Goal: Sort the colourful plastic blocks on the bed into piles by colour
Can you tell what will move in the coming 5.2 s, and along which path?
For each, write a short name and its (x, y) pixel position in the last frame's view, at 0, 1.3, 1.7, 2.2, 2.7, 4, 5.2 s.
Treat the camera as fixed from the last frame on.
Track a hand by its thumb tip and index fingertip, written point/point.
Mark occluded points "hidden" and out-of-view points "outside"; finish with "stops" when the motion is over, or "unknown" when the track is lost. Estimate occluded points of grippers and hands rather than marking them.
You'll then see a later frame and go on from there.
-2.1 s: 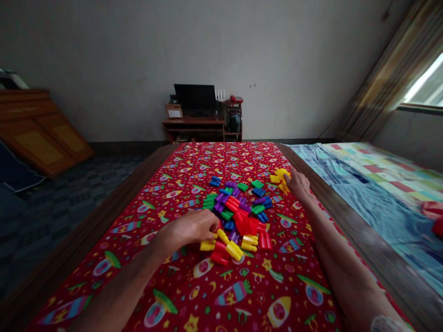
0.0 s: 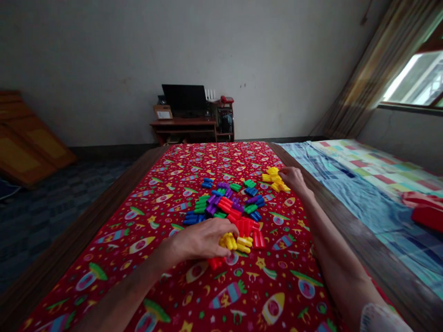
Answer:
yellow plastic block: (244, 244) (235, 203) (260, 172) hidden hidden hidden hidden
heap of mixed-colour blocks: (228, 212) (228, 212) (228, 212) (228, 212) (228, 212) (228, 212) (210, 225)
left hand: (229, 250)/(237, 238) (234, 204)/(233, 195) (231, 202)/(233, 194) (256, 251)/(259, 247) (251, 244)/(256, 238) (250, 243)/(258, 237) (193, 181)/(198, 178)
right hand: (281, 173)/(277, 173) (243, 189)/(235, 185) (257, 177)/(253, 171) (286, 173)/(289, 167) (266, 186)/(276, 169) (268, 180)/(273, 168) (226, 183)/(221, 189)

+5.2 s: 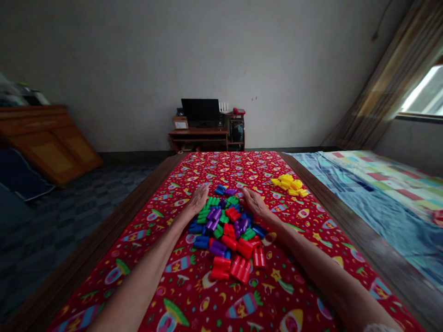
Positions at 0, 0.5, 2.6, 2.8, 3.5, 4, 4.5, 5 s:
purple plastic block: (230, 193) (237, 196) (262, 190) (262, 190) hidden hidden hidden hidden
purple plastic block: hidden hidden hidden (229, 202) (263, 187) (264, 186) (264, 186) hidden
purple plastic block: hidden hidden hidden hidden (203, 231) (221, 208) (239, 187) hidden
purple plastic block: hidden hidden hidden hidden (221, 207) (221, 207) (221, 207) (238, 196)
left hand: (209, 187)/(212, 184) (227, 202)/(231, 204) unknown
right hand: (241, 190)/(235, 196) (242, 198)/(242, 205) (234, 200)/(228, 203) (234, 198)/(230, 205) (267, 188)/(262, 184) (230, 211)/(221, 210) (238, 196)/(236, 198) (244, 194)/(240, 190)

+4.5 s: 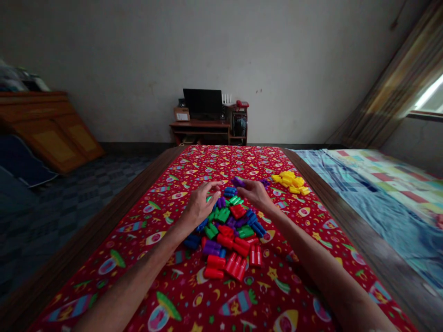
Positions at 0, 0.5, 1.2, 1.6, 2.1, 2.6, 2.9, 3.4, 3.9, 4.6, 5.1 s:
purple plastic block: (219, 203) (237, 192) (256, 185) hidden hidden hidden hidden hidden hidden hidden hidden
purple plastic block: hidden hidden hidden (236, 187) (255, 180) (254, 181) hidden hidden hidden hidden hidden
purple plastic block: hidden hidden hidden hidden hidden hidden (230, 196) (235, 190) (255, 182) (254, 181) hidden
left hand: (221, 194)/(224, 188) (228, 198)/(224, 184) (238, 206)/(243, 201) (235, 191)/(240, 184) (244, 218)/(241, 213) (236, 200)/(238, 198) (232, 199)/(232, 199) (234, 196)/(234, 192) (235, 218)/(236, 210) (229, 213)/(225, 212) (233, 199)/(233, 188)
right hand: (237, 192)/(235, 194) (243, 190)/(240, 186) (258, 182)/(255, 183) (249, 187)/(246, 188) (257, 179)/(255, 184) (238, 190)/(236, 198) (243, 188)/(239, 191) (238, 191)/(232, 190) (260, 182)/(256, 182) (257, 181)/(255, 184) (235, 194)/(234, 199)

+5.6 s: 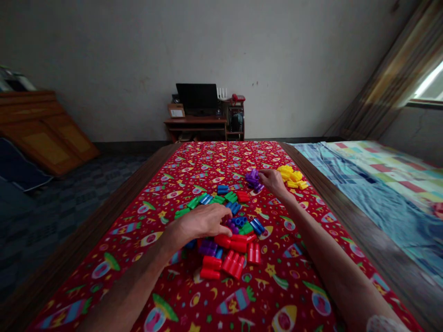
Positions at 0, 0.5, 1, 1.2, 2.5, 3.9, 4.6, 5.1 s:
purple plastic block: (232, 228) (229, 197) (255, 175) (254, 175) hidden hidden hidden hidden
purple plastic block: (208, 248) (208, 248) (208, 248) (209, 245) (259, 179) hidden hidden hidden
purple plastic block: hidden (216, 223) (216, 223) (216, 223) (218, 207) (259, 177) hidden hidden
purple plastic block: hidden hidden hidden hidden hidden (203, 220) (209, 191) (245, 176)
left hand: (231, 229)/(231, 220) (226, 197)/(225, 200) (203, 241)/(210, 229) (199, 250)/(210, 238) (222, 210)/(219, 208) (201, 218)/(198, 217) (212, 189)/(206, 190) (207, 187)/(209, 186)
right hand: (259, 175)/(255, 179) (233, 198)/(233, 203) (262, 177)/(261, 179) (260, 173)/(260, 179) (264, 176)/(262, 180) (266, 174)/(262, 171) (222, 206)/(218, 203) (243, 176)/(242, 176)

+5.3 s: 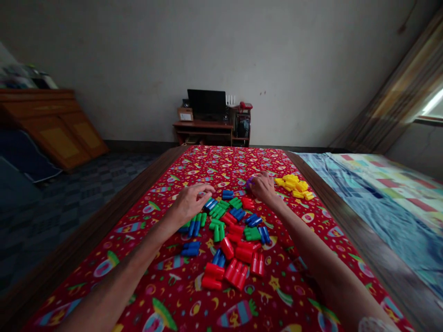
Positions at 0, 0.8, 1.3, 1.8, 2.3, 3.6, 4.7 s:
heap of mixed-colour blocks: (226, 239) (224, 241) (225, 246) (226, 249) stops
green plastic block: hidden hidden (240, 216) (281, 209) hidden (315, 220) (315, 220)
green plastic block: hidden hidden hidden (219, 211) (225, 205) (318, 215) hidden
left hand: (212, 193)/(215, 194) (219, 208)/(223, 197) (225, 220)/(230, 209) (221, 212)/(227, 205) (229, 205)/(227, 196) (242, 214)/(240, 200) (215, 197)/(213, 190)
right hand: (251, 184)/(250, 184) (237, 213)/(233, 201) (242, 213)/(242, 213) (280, 205)/(282, 212) (293, 201)/(290, 206) (250, 220)/(241, 214) (292, 191)/(287, 198)

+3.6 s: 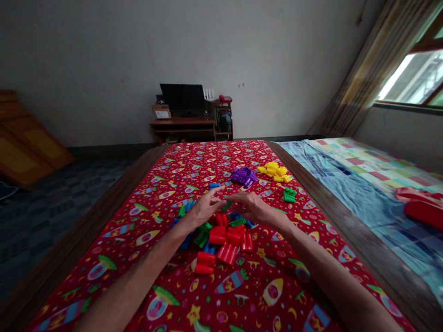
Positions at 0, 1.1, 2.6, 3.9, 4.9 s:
green plastic block: hidden (197, 193) (262, 192) hidden hidden
green plastic block: hidden (179, 231) (179, 231) (299, 195) (298, 197)
green plastic block: (237, 222) (237, 222) (237, 222) hidden (289, 175)
left hand: (227, 201)/(226, 190) (201, 190)/(198, 184) (191, 221)/(197, 204) (236, 227)/(243, 227) (195, 211)/(196, 203)
right hand: (235, 205)/(227, 201) (270, 176)/(267, 183) (262, 191)/(263, 196) (305, 194)/(297, 192) (289, 177)/(285, 177)

